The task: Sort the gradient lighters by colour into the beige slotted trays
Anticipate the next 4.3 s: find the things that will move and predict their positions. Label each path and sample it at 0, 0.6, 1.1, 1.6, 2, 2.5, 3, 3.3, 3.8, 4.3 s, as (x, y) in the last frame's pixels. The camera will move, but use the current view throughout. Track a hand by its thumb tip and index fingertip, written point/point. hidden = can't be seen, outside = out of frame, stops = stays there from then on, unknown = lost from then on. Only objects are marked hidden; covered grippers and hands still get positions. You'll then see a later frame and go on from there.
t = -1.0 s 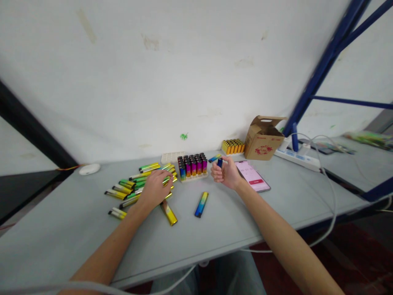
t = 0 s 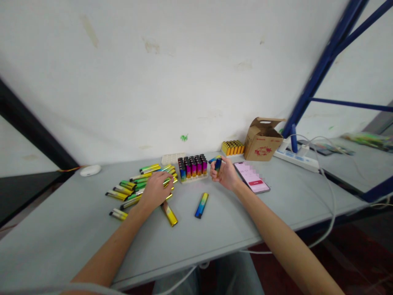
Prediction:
blue-yellow gradient lighter: (217, 166) (218, 167) (218, 166) (215, 168) (214, 165) (192, 174) stops
right hand: (219, 156)/(216, 168) (218, 159)/(218, 170) (216, 161)/(217, 168) (214, 160)/(212, 169) (213, 161)/(210, 162) (193, 176)/(191, 171) stops

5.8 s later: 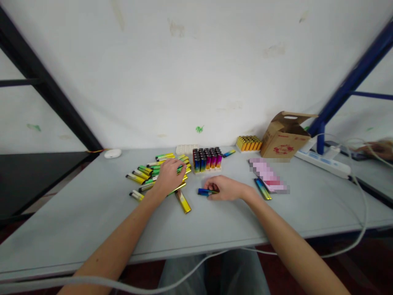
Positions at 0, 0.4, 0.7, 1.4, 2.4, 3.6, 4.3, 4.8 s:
blue-yellow gradient lighter: (208, 193) (220, 165) (226, 161) (225, 159) (228, 162) (225, 164) (223, 164) (218, 164)
right hand: (211, 199)/(208, 196) (213, 164)/(213, 168) (221, 159)/(221, 158) (225, 153)/(222, 157) (228, 154)/(229, 165) (228, 153)/(220, 163) (221, 160)/(211, 158) (217, 162)/(214, 153)

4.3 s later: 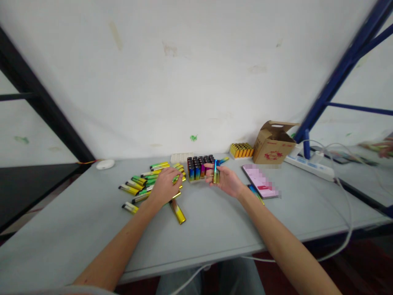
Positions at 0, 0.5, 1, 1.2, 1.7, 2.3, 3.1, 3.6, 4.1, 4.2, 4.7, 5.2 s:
blue-yellow gradient lighter: (217, 171) (212, 172) (208, 173) (204, 172) stops
left hand: (182, 175)/(183, 178) (182, 175)/(182, 178) (182, 175)/(182, 178) (181, 175)/(182, 178) (181, 176)/(182, 178) (183, 178)/(184, 178) (189, 183)/(192, 185) (188, 184)/(191, 184) (187, 183)/(190, 183) (188, 184)/(190, 183) (190, 182)/(191, 183) (188, 179)/(189, 181)
right hand: (215, 168)/(205, 166) (211, 170)/(208, 161) (210, 172)/(212, 165) (208, 173)/(208, 168) (208, 173)/(207, 167) (210, 170)/(206, 162) (225, 169)/(223, 166) (226, 159)/(224, 159) (227, 156)/(224, 164) (227, 157)/(223, 164) (229, 155)/(225, 164) (228, 153)/(220, 163)

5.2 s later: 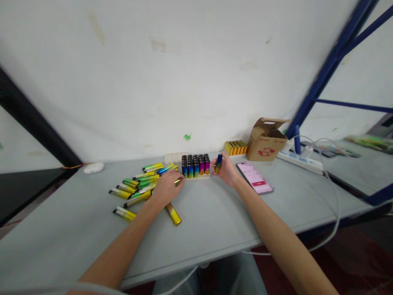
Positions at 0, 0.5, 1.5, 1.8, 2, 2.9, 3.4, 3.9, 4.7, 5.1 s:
blue-yellow gradient lighter: (219, 163) (222, 163) (219, 163) (216, 166) (218, 166) (215, 166) (214, 167) (214, 166) (205, 171) (204, 170)
right hand: (222, 151)/(215, 162) (223, 152)/(221, 165) (219, 156)/(220, 168) (216, 159)/(218, 169) (215, 159)/(217, 168) (214, 163)/(215, 168) (217, 158)/(213, 167) (213, 161)/(204, 162) (205, 172)/(208, 167) (205, 172)/(205, 166)

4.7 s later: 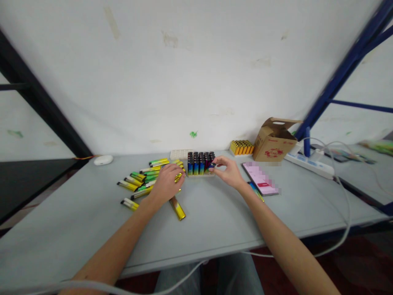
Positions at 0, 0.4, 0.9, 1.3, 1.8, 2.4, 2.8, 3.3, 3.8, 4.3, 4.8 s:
blue-yellow gradient lighter: (256, 191) (256, 191) (256, 191) (246, 184) (223, 162) (224, 162) (226, 156) (229, 158) stops
right hand: (211, 169)/(213, 165) (211, 170)/(210, 163) (225, 175)/(222, 165) (231, 195)/(228, 180) (222, 165)/(219, 154) (224, 165)/(224, 157) (225, 154)/(222, 153) (230, 150)/(230, 160) (225, 152)/(226, 161) stops

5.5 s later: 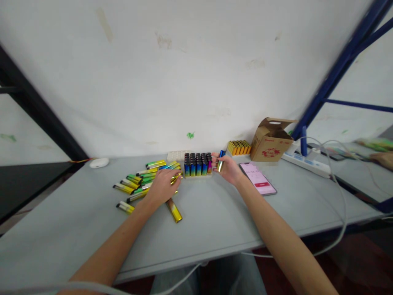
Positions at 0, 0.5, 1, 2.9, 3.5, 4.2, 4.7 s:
blue-yellow gradient lighter: (193, 170) (193, 170) (193, 170) hidden (199, 166) (203, 156) (203, 153)
blue-yellow gradient lighter: (198, 170) (198, 170) (198, 170) hidden (204, 166) (208, 155) (208, 153)
blue-yellow gradient lighter: (204, 169) (204, 169) (204, 169) hidden (210, 166) (212, 155) (213, 153)
blue-yellow gradient lighter: (220, 161) (221, 160) (217, 164) hidden (215, 166) (216, 154) (217, 152)
beige slotted tray of pink and blue lighters: (198, 167) (198, 167) (198, 167) hidden (205, 164) (206, 154) (208, 151)
left hand: (180, 177)/(182, 174) (180, 176)/(182, 174) (180, 176)/(182, 168) (185, 184)/(184, 176) (191, 177)/(191, 176) (196, 161)/(194, 162) (191, 168)/(185, 161)

